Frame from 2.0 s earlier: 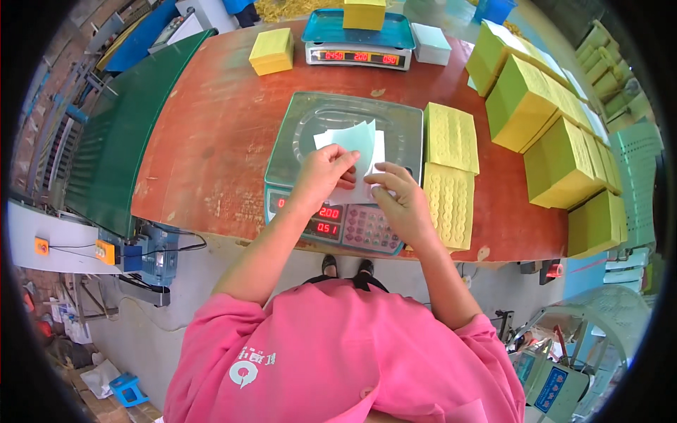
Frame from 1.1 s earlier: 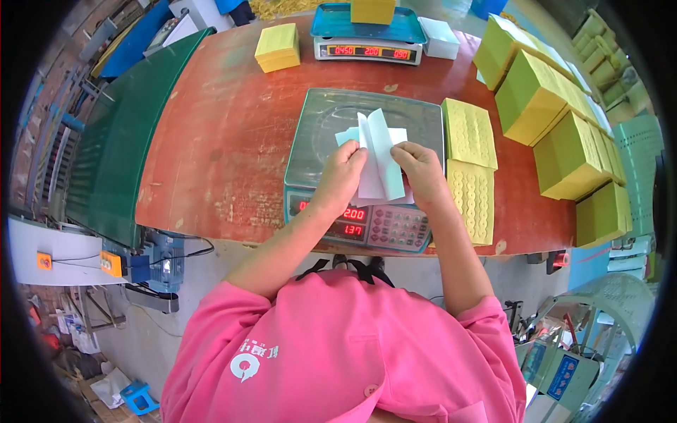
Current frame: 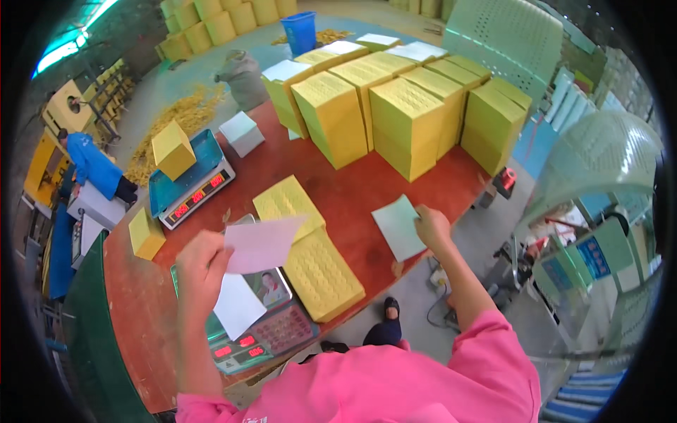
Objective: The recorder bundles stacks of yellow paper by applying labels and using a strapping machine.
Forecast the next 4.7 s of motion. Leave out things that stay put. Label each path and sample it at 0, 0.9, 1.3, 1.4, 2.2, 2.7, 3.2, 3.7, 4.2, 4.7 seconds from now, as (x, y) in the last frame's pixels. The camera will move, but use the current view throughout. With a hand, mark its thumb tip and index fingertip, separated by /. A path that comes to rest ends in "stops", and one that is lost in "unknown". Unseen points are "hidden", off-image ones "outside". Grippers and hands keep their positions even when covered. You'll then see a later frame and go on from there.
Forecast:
tall yellow paper stack: (330, 119) (330, 119) (330, 119) (330, 119) (345, 161) (434, 251) (481, 317) (535, 354) (525, 355) (533, 356)
white paper label: (261, 243) (306, 98) (311, 98) (312, 100) (332, 133) (430, 244) (453, 339) hidden hidden hidden
white paper label: (400, 227) (408, 224) (408, 226) (409, 226) (413, 223) (428, 272) (511, 333) (552, 373) (540, 372) (548, 373)
left hand: (227, 249)/(225, 247) (292, 104)/(290, 106) (295, 104)/(292, 109) (292, 103)/(288, 108) (340, 114)/(330, 113) (425, 224)/(422, 192) (480, 290)/(479, 273) (537, 336)/(539, 320) (522, 331)/(521, 327) (530, 335)/(527, 326)
right hand: (416, 219)/(416, 213) (425, 214)/(425, 212) (425, 216)/(426, 214) (425, 216)/(426, 214) (435, 213)/(435, 212) (433, 272)/(426, 271) (526, 335)/(524, 331) (561, 373)/(558, 369) (542, 372)/(539, 367) (550, 367)/(549, 362)

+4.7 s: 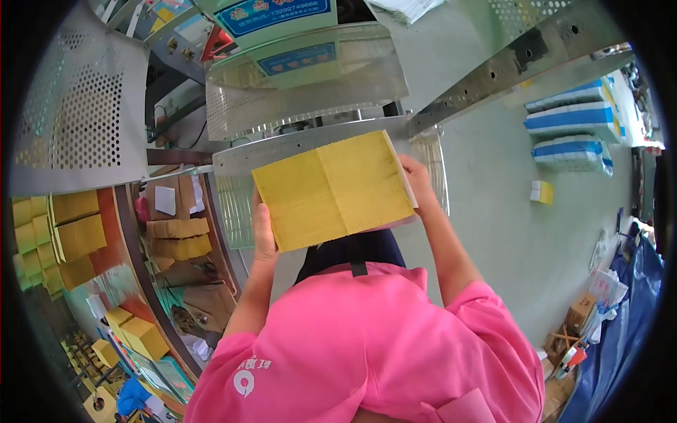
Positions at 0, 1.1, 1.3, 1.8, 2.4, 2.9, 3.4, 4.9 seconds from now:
tall yellow paper stack: (332, 190) (330, 192) (330, 190) (334, 173) (338, 163) (343, 111) (341, 115) (329, 153)
left hand: (261, 206)/(268, 184) (257, 198)/(275, 190) (266, 195)/(280, 190) (264, 174)/(279, 167) (268, 165)/(292, 151) (282, 104)/(298, 100) (287, 115)/(294, 107) (287, 167)/(286, 169)
right hand: (395, 164)/(389, 158) (398, 162)/(384, 162) (391, 167)/(381, 166) (394, 151)/(383, 149) (401, 142)/(388, 127) (405, 95)/(393, 89) (399, 98)/(389, 90) (389, 129)/(383, 132)

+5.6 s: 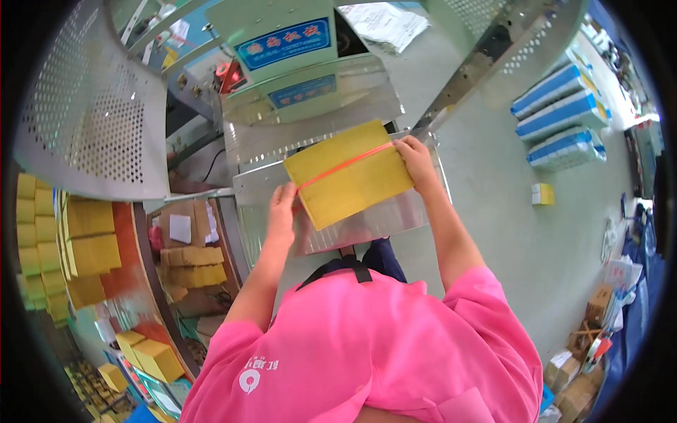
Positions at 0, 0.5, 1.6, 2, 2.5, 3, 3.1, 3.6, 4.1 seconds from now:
tall yellow paper stack: (348, 173) (340, 186) (542, 255) (568, 236) (585, 214) (565, 218) (559, 218) (548, 213) (548, 211)
left hand: (287, 184)/(295, 188) (267, 198)/(279, 186) (531, 216)/(524, 221) (557, 207)/(553, 215) (572, 191)/(566, 200) (545, 213)/(544, 219) (543, 216)/(542, 220) (534, 215)/(525, 219) (535, 214)/(529, 214)
right hand: (396, 143)/(393, 148) (386, 157)/(375, 145) (539, 264)/(530, 262) (559, 251)/(553, 250) (571, 232)/(566, 231) (557, 229)/(552, 231) (555, 228)/(550, 231) (548, 219)/(544, 220) (548, 222)/(543, 225)

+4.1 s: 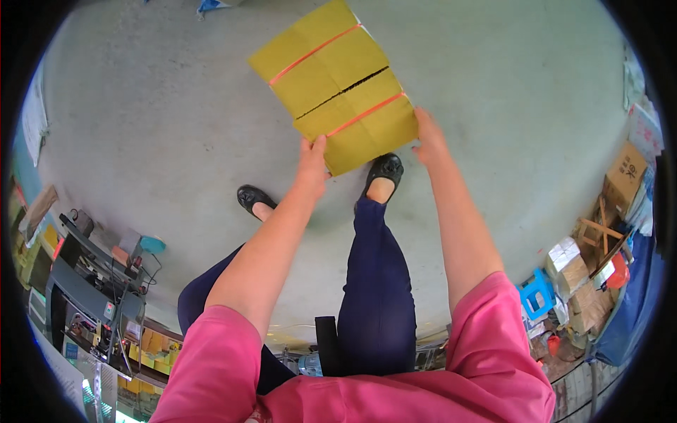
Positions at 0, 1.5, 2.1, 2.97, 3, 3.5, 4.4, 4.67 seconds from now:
tall yellow paper stack: (358, 122) (352, 126) (356, 141) hidden hidden hidden hidden hidden
left hand: (325, 135)/(320, 130) (323, 138)/(330, 139) (212, 256)/(213, 241) (335, 349)/(344, 340) (330, 350)/(338, 340) (267, 369)/(266, 366) (201, 388)/(202, 385) (186, 398)/(187, 400)
right hand: (423, 108)/(420, 111) (410, 104)/(400, 101) (347, 347)/(349, 324) (225, 312)/(222, 296) (218, 314)/(216, 299) (182, 320)/(183, 312) (174, 367)/(176, 362) (172, 375)/(175, 371)

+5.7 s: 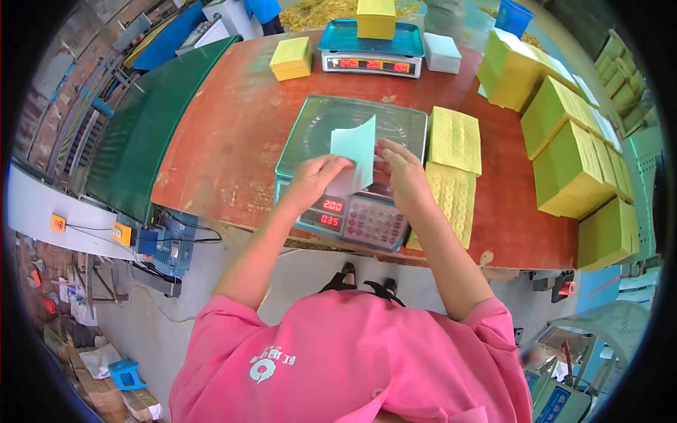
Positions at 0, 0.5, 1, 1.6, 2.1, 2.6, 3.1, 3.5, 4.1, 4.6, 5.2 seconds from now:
white paper label: hidden hidden hidden hidden (343, 155) (334, 147) (335, 155) (352, 139) (590, 133) (567, 144) (567, 145)
white paper label: (354, 154) (347, 158) (351, 152) (347, 155) (352, 153) (355, 162) (363, 153) (442, 148) (528, 222) stops
leftover white paper labels: hidden hidden hidden hidden (335, 126) (350, 130) (367, 135) (381, 140) stops
left hand: (342, 160)/(349, 164) (353, 139)/(350, 152) (345, 144)/(347, 141) (350, 139)/(350, 141) (347, 141)/(348, 144) (335, 151)/(339, 153) (337, 148)/(340, 147) (326, 138)/(318, 78) (580, 122)/(579, 117) (564, 132)/(557, 114) (565, 134)/(557, 114)
right hand: (386, 154)/(376, 143) (368, 155)/(359, 146) (369, 158)/(361, 146) (367, 165)/(360, 149) (367, 162)/(363, 147) (359, 153)/(373, 145) (368, 154)/(376, 154) (461, 169)/(464, 171) (531, 230)/(532, 236) stops

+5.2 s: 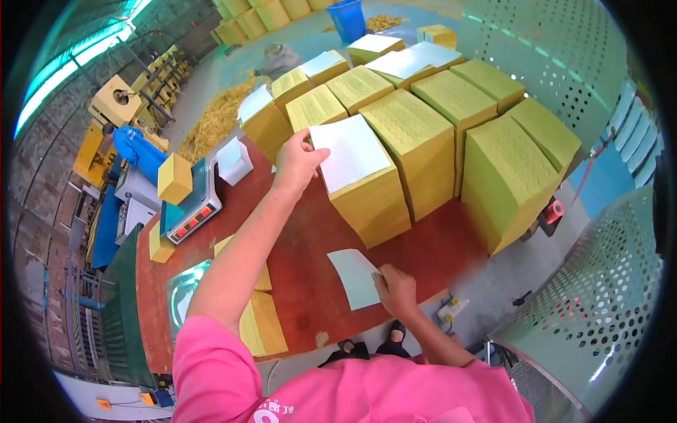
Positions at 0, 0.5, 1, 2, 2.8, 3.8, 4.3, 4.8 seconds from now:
tall yellow paper stack: (365, 185) (368, 190) (360, 221) (427, 410) outside stops
white paper label: (350, 152) (361, 155) (362, 202) (403, 411) hidden hidden hidden hidden
white paper label: (355, 278) (363, 272) (388, 271) outside outside hidden hidden hidden
left hand: (326, 152)/(312, 135) (363, 138)/(355, 123) (363, 187)/(361, 167) (412, 410)/(439, 388) outside/(471, 417) outside/(478, 418) outside/(476, 419) outside/(471, 421)
right hand: (377, 276)/(382, 277) (393, 275)/(390, 269) (415, 277)/(409, 266) outside outside outside outside outside

